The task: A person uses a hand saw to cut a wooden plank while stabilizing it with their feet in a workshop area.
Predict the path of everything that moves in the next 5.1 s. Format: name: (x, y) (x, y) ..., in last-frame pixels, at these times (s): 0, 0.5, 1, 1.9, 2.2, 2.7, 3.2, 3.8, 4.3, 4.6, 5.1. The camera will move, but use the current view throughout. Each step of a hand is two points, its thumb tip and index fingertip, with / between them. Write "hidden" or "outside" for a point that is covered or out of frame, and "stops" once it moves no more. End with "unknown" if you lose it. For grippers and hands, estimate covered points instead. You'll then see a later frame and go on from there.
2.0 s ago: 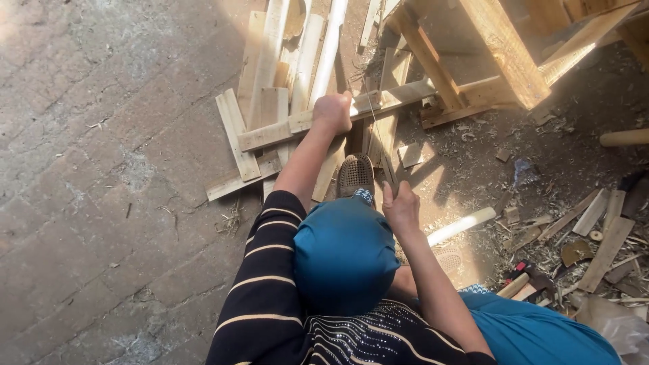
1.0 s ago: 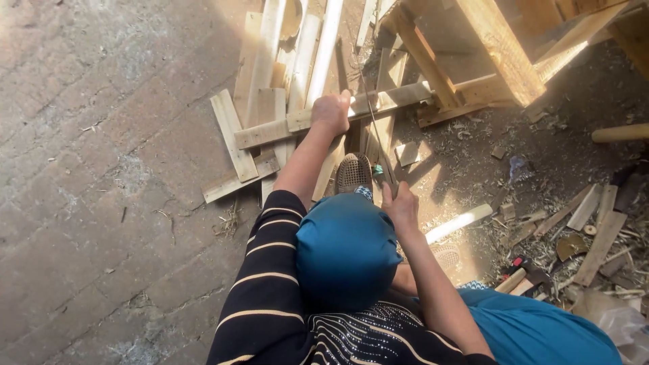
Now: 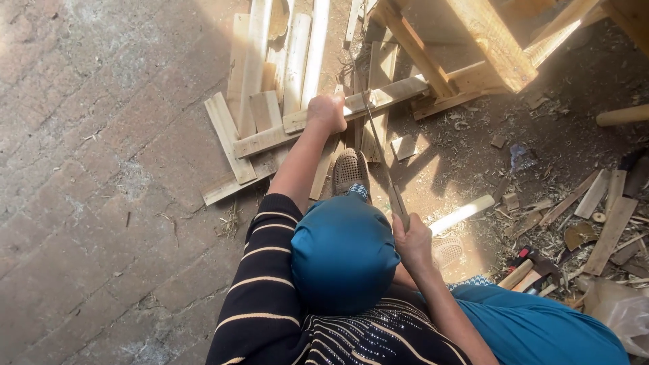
hand saw: (380, 152) (390, 145) (399, 145) (397, 143) (392, 142) (385, 142) (388, 152) (391, 157) (381, 153) (389, 152) (396, 153)
left hand: (337, 118)/(339, 109) (341, 115)/(334, 96) (349, 117)/(341, 98) (352, 116)/(349, 102) (352, 116)/(348, 103) (347, 119)/(345, 96) (342, 110)/(344, 105) (343, 112)/(341, 90) (336, 122)/(330, 100) (349, 116)/(343, 93) (362, 112)/(349, 102)
right hand: (396, 214)/(405, 231) (411, 196)/(416, 211) (416, 223)/(420, 236) (413, 220)/(418, 232) (411, 217)/(417, 230) (402, 204)/(411, 217) (414, 216)/(425, 236) (405, 211)/(414, 228) (406, 218)/(414, 226) (401, 228)/(410, 200) (403, 211)/(410, 192)

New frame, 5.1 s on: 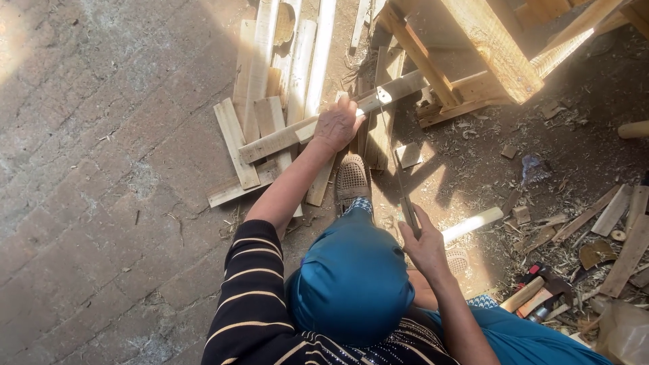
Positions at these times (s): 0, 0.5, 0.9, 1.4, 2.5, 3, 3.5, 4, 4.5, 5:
hand saw: (396, 162) (390, 145) (385, 131) (387, 130) (392, 142) (593, 223) (530, 255) (563, 305) stops
short wooden plank: (338, 118) (337, 115) (336, 111) (336, 114) (338, 131) (381, 176) (468, 233) (457, 258) (464, 262) (457, 258)
left hand: (365, 119)/(352, 109) (354, 108)/(345, 108) (350, 98)/(345, 98) (352, 107)/(344, 113) (335, 140)/(341, 121) (390, 178)/(380, 184) (510, 258)/(465, 234) (516, 291)/(463, 258) (527, 312)/(475, 274) (506, 302)/(467, 262)
right hand: (400, 221)/(410, 203) (406, 208)/(409, 186) (399, 196)/(403, 172) (403, 206)/(405, 181) (404, 211)/(407, 186) (476, 270)/(486, 260) (457, 251)/(456, 245) (486, 251)/(473, 239) (538, 285)/(506, 272) (539, 280)/(505, 279)

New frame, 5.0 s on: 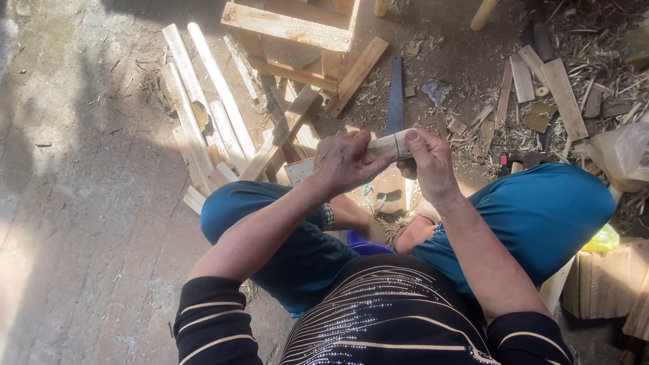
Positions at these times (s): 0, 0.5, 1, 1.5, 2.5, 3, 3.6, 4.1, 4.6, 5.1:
short wooden plank: (353, 156) (357, 160) (364, 174) (364, 172) (366, 180) (353, 184) (352, 181) (367, 190) (379, 189) (385, 186)
left hand: (393, 157)/(364, 155) (388, 167)/(379, 149) (389, 168)/(396, 180) (402, 162)/(393, 180) (398, 190)/(372, 182) (382, 198)/(376, 174) (378, 190)/(375, 171) (404, 198)/(399, 202) (403, 177)/(396, 199) (411, 174)/(407, 181)
right hand: (411, 132)/(399, 150) (416, 144)/(412, 115) (422, 162)/(405, 143) (413, 160)/(398, 145) (412, 164)/(396, 156) (399, 172)/(386, 176) (402, 165)/(386, 174) (403, 181)/(396, 163) (410, 172)/(409, 157) (414, 163)/(410, 143)

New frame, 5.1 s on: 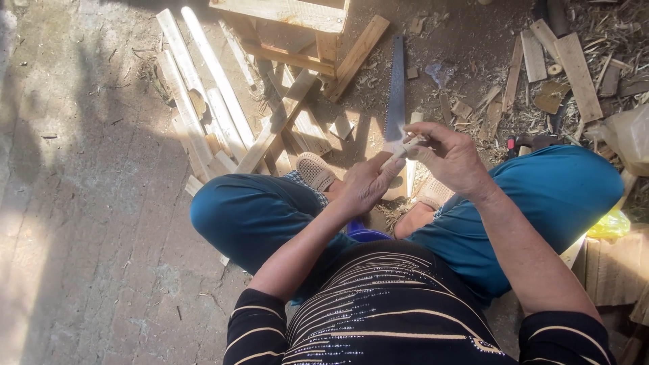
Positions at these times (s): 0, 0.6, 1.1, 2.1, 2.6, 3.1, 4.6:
hand saw: (396, 112) (396, 112) (393, 116) (395, 112) (413, 75) (303, 128) (273, 118)
short wooden plank: (377, 172) (332, 158) (252, 133) (260, 138) (257, 139) (261, 142) (264, 145)
left hand: (404, 160)/(401, 167) (359, 167)/(355, 134) (279, 131)/(262, 114) (271, 132)/(260, 119) (271, 132)/(260, 122) (274, 141)/(261, 127) (270, 140)/(270, 135)
right hand: (407, 148)/(403, 127) (412, 120)/(379, 131) (379, 177)/(403, 168) (399, 178)/(410, 168) (416, 176)/(425, 152) (342, 175)/(337, 154) (307, 152)/(298, 135)

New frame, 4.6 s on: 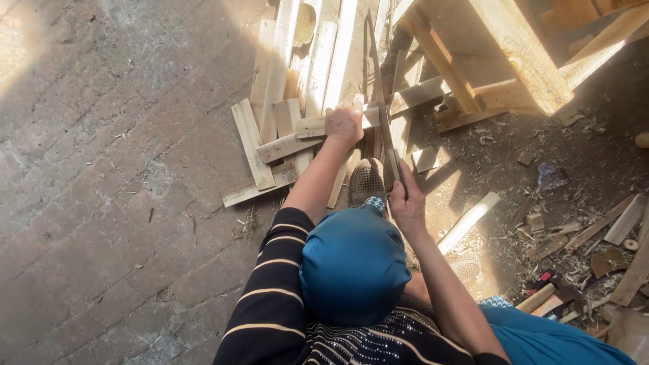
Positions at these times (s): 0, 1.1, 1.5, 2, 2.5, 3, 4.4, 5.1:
hand saw: (385, 122) (405, 161) (405, 142) (407, 152) (404, 156) (399, 152) (397, 142) (406, 150)
left hand: (352, 123)/(355, 117) (365, 121)/(361, 115) (366, 117)/(364, 109) (365, 119)/(365, 100) (361, 116)/(351, 116) (364, 104)/(364, 92) (359, 114)/(361, 101) (375, 130)/(366, 110)
right hand: (397, 186)/(400, 162) (418, 223)/(424, 200) (423, 216)/(430, 196) (423, 223)/(432, 202) (423, 232)/(432, 211) (416, 220)/(423, 201) (409, 199)/(414, 179) (422, 217)/(428, 197)

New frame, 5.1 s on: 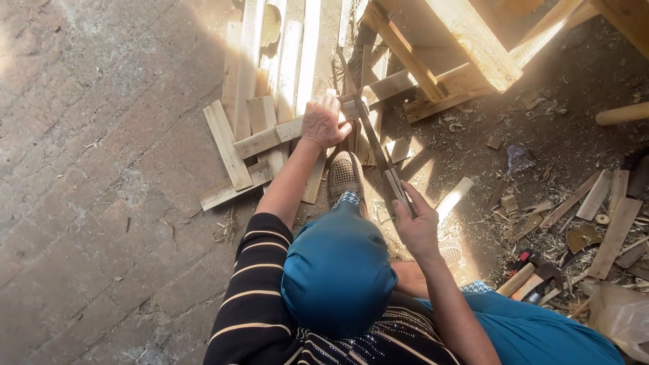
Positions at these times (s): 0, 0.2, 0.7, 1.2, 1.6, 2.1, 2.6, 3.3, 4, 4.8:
hand saw: (373, 140) (371, 138) (370, 133) (370, 140) (367, 135) (369, 151) (368, 149) (350, 102) stops
left hand: (347, 125)/(336, 106) (340, 119)/(334, 108) (339, 110)/(334, 113) (335, 109)/(334, 99) (331, 106)/(328, 106) (329, 123)/(331, 113) (330, 122)/(326, 105) stops
right hand: (393, 205)/(399, 184) (394, 205)/(398, 185) (393, 204)/(398, 184) (393, 208)/(397, 188) (393, 195)/(396, 173) (395, 220)/(399, 203) (388, 211)/(391, 188) (369, 165)/(370, 142) stops

